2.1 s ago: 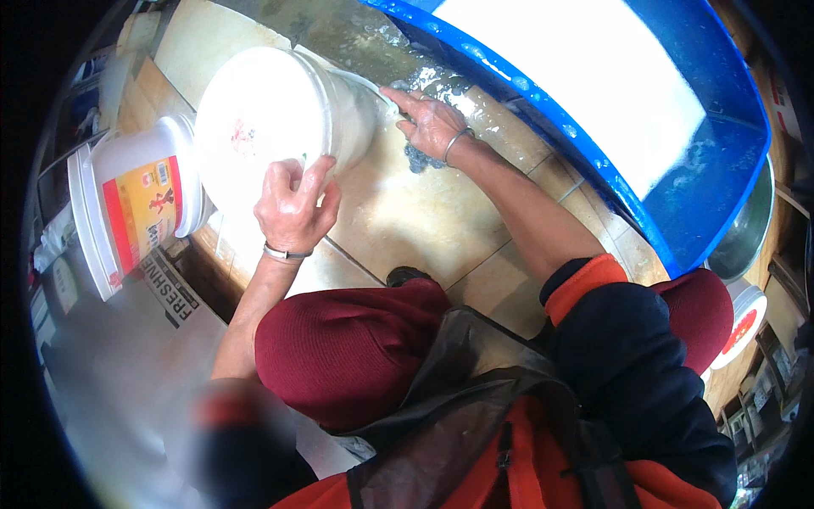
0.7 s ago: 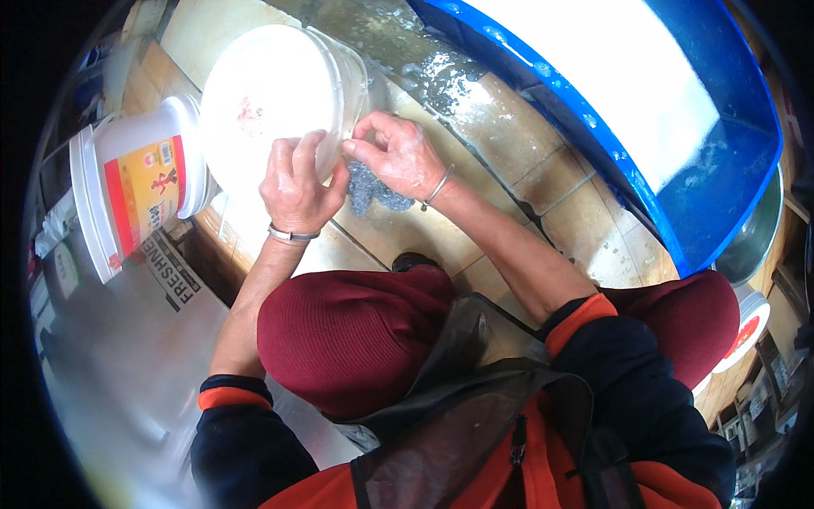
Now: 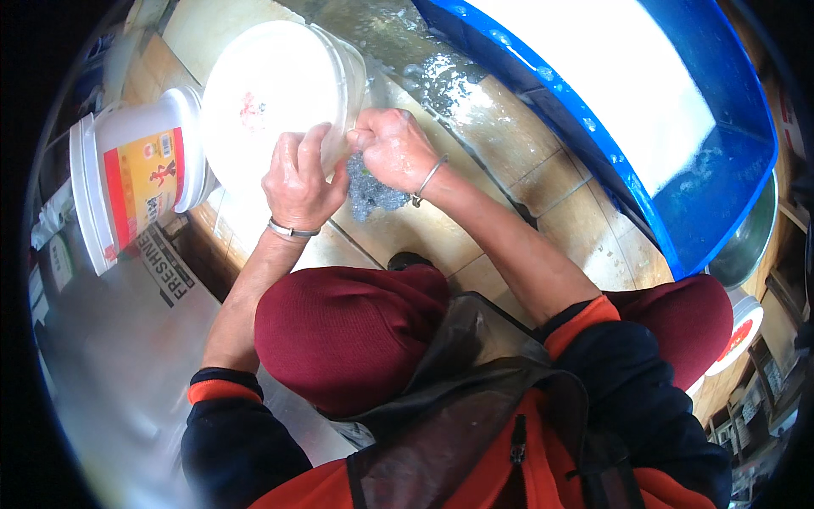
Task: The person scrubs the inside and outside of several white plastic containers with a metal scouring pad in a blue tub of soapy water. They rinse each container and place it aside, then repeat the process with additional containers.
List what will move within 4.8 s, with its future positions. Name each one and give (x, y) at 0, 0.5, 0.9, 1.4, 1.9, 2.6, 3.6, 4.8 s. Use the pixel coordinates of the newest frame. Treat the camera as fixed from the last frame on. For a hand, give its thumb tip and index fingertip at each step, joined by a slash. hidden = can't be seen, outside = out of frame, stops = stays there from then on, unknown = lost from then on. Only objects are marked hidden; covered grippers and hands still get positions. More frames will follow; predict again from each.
metal scouring pad: (374, 188) (375, 182) (369, 184) (370, 195) (363, 192) (377, 179) (401, 146) (380, 140)
left hand: (335, 158)/(324, 121) (333, 160)/(324, 123) (330, 162)/(323, 122) (338, 166)/(325, 126) (333, 162)/(322, 126) (357, 144)/(319, 124) (358, 141)/(322, 128) (363, 131)/(319, 112)
right hand: (350, 139)/(361, 143) (350, 134)/(350, 132) (348, 131)/(344, 133) (356, 137)/(350, 141) (358, 133)/(351, 142) (364, 131)/(360, 138) (354, 95)/(364, 115) (373, 123)/(371, 119)

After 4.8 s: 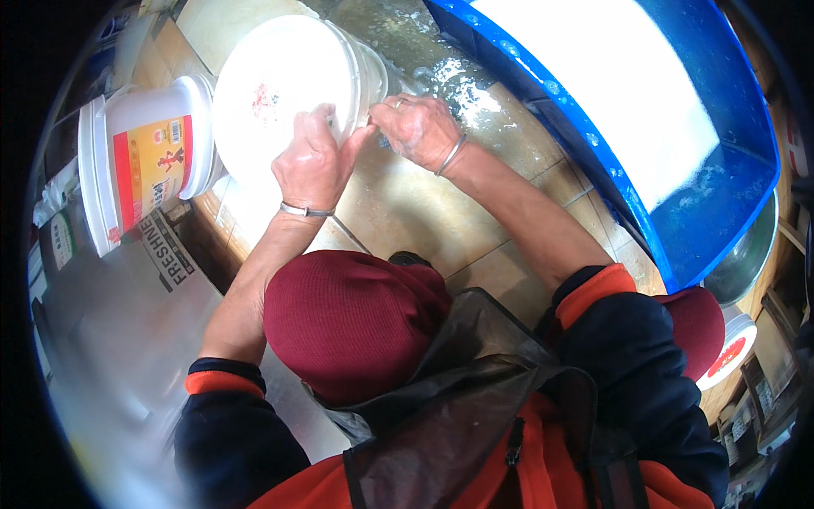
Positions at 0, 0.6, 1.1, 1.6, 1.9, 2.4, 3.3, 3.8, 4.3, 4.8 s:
metal scouring pad: (387, 140) (388, 145) (402, 140) (404, 143) (419, 159) (393, 177) (419, 162) (447, 187) (433, 136) (653, 82)
white bucket with faded red lid mark: (300, 101) (300, 99) (295, 98) (288, 96) (291, 95) (297, 92) (285, 95) (282, 100) (263, 105) (272, 58)
left hand: (371, 130)/(329, 110) (370, 127)/(327, 125) (374, 124)/(330, 125) (371, 135)/(331, 127) (372, 133)/(328, 130) (369, 133)/(329, 132) (371, 131)/(332, 130) (373, 133)/(331, 129) (374, 135)/(332, 127) (338, 107)/(319, 81)
right hand: (381, 123)/(379, 119) (381, 121)/(380, 119) (384, 119)/(379, 116) (382, 119)/(379, 115) (381, 125)/(374, 124) (379, 123)/(371, 127) (397, 113)/(394, 105) (443, 194)/(445, 160) (426, 141)/(436, 118) (644, 107)/(665, 59)

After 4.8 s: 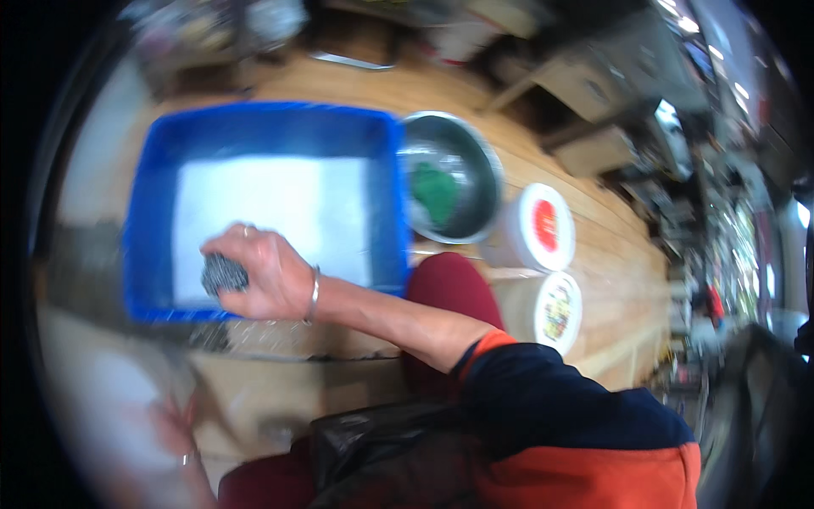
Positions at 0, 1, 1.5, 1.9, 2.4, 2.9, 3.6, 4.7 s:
metal scouring pad: (224, 272) (527, 263) (529, 291) (526, 295) (520, 293) (506, 306) (494, 369) (532, 413)
white bucket with large red lid label: (534, 228) (534, 228) (520, 236) (521, 237) (525, 231) (520, 239) (492, 292) (497, 317)
white bucket with faded red lid mark: (127, 401) (145, 389) (150, 369) stops
left hand: (181, 399)/(158, 391) (159, 392)/(139, 385) (287, 304)/(278, 295) (280, 313)/(276, 300) (272, 316)/(273, 300) (270, 316)/(270, 284) (449, 324)/(400, 312) (496, 379)/(457, 384)
right hand: (234, 288)/(216, 252) (540, 253)/(535, 251) (536, 274)/(525, 275) (535, 274)/(525, 276) (534, 269)/(517, 272) (518, 289)/(511, 286) (495, 346)/(484, 346) (521, 376)/(506, 388)

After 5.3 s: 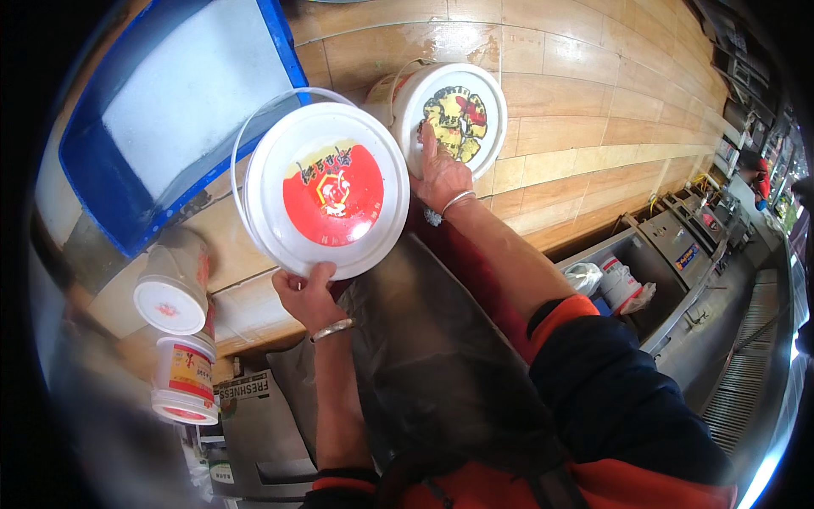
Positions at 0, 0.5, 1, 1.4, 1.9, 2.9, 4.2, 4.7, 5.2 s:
metal scouring pad: (432, 214) (456, 193) (424, 238) (349, 222) (237, 60) (178, 77) (106, 140) (109, 121) (136, 87)
white bucket with large red lid label: (326, 191) (268, 252) (104, 301) (101, 155) (135, 151) (149, 140) (142, 127) (145, 128) (150, 126)
white bucket with yellow food-picture lid: (441, 121) (474, 44) stops
left hand: (323, 265)/(300, 268) (261, 332)/(244, 317) (131, 401)/(125, 363) (107, 201)/(118, 191) (149, 201)/(158, 193) (122, 188)/(127, 190) (122, 182)/(123, 175) stops
right hand: (406, 171)/(428, 121) (439, 159)/(451, 134) (423, 168)/(397, 188) (336, 145)/(328, 168) (227, 60)/(234, 32) (179, 91)/(177, 64) (113, 144)/(111, 135) (120, 133)/(118, 123) (138, 98)/(139, 85)

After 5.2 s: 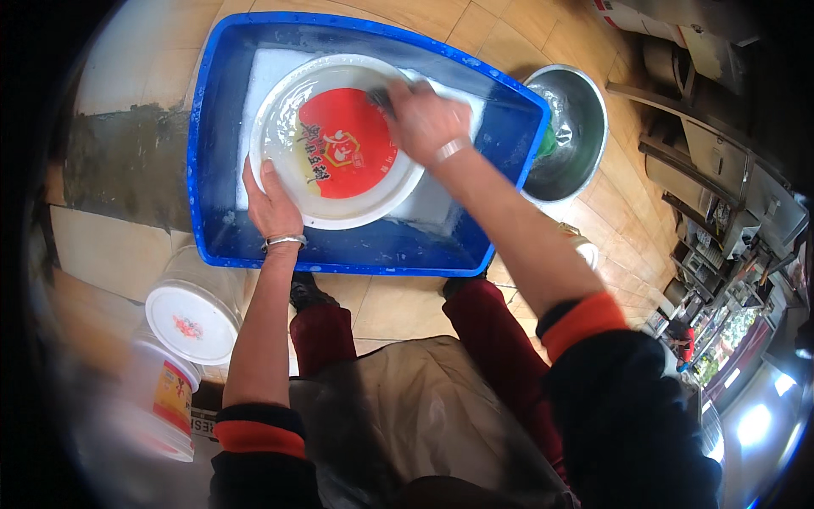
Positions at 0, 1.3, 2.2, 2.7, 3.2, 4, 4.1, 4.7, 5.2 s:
metal scouring pad: (384, 99) (330, 77) (442, 175) (426, 199) (428, 97) (461, 175) (433, 164) (384, 121) (413, 167)
white bucket with large red lid label: (340, 143) (355, 157) (361, 178) (364, 147) (356, 149) (323, 162) (306, 165) (274, 168) (269, 154)
left hand: (266, 161)/(250, 153) (297, 129)/(281, 113) (291, 184)/(280, 183) (299, 189)/(296, 200) (299, 111)/(281, 118) (255, 157)/(243, 170) (238, 152)/(230, 160) (221, 159)/(209, 175) (214, 177)/(216, 195)
right hand: (378, 114)/(387, 99) (332, 106)/(333, 85) (432, 177)/(452, 162) (416, 193)/(443, 184) (424, 113)/(443, 90) (454, 168)/(469, 158) (431, 162)/(451, 145) (383, 130)/(378, 112) (398, 172)/(408, 158)

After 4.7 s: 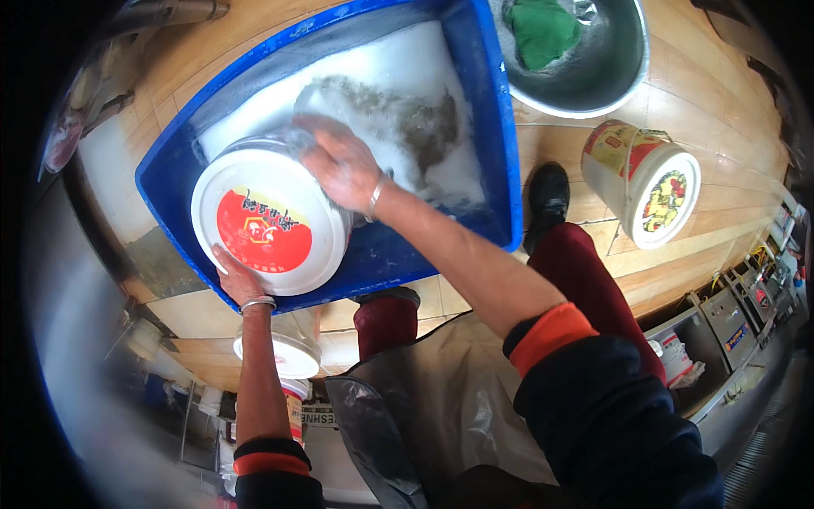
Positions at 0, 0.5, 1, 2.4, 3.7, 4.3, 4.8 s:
metal scouring pad: (303, 137) (421, 131) (317, 166) (180, 203) (397, 168) (311, 261) (325, 192)
white bucket with large red lid label: (272, 214) (263, 205) (240, 195) (279, 181) (271, 188) (198, 325) (225, 361)
left hand: (214, 244)/(227, 248) (217, 260)/(241, 258) (229, 265)/(247, 234) (217, 225)/(219, 223) (259, 250)/(259, 234) (235, 419)/(224, 384) (263, 431)/(255, 405)
right hand: (301, 150)/(296, 131) (405, 145)/(411, 123) (313, 172)/(312, 156) (205, 226)/(183, 220) (391, 181)/(387, 156) (301, 303)/(292, 253) (329, 217)/(321, 180)

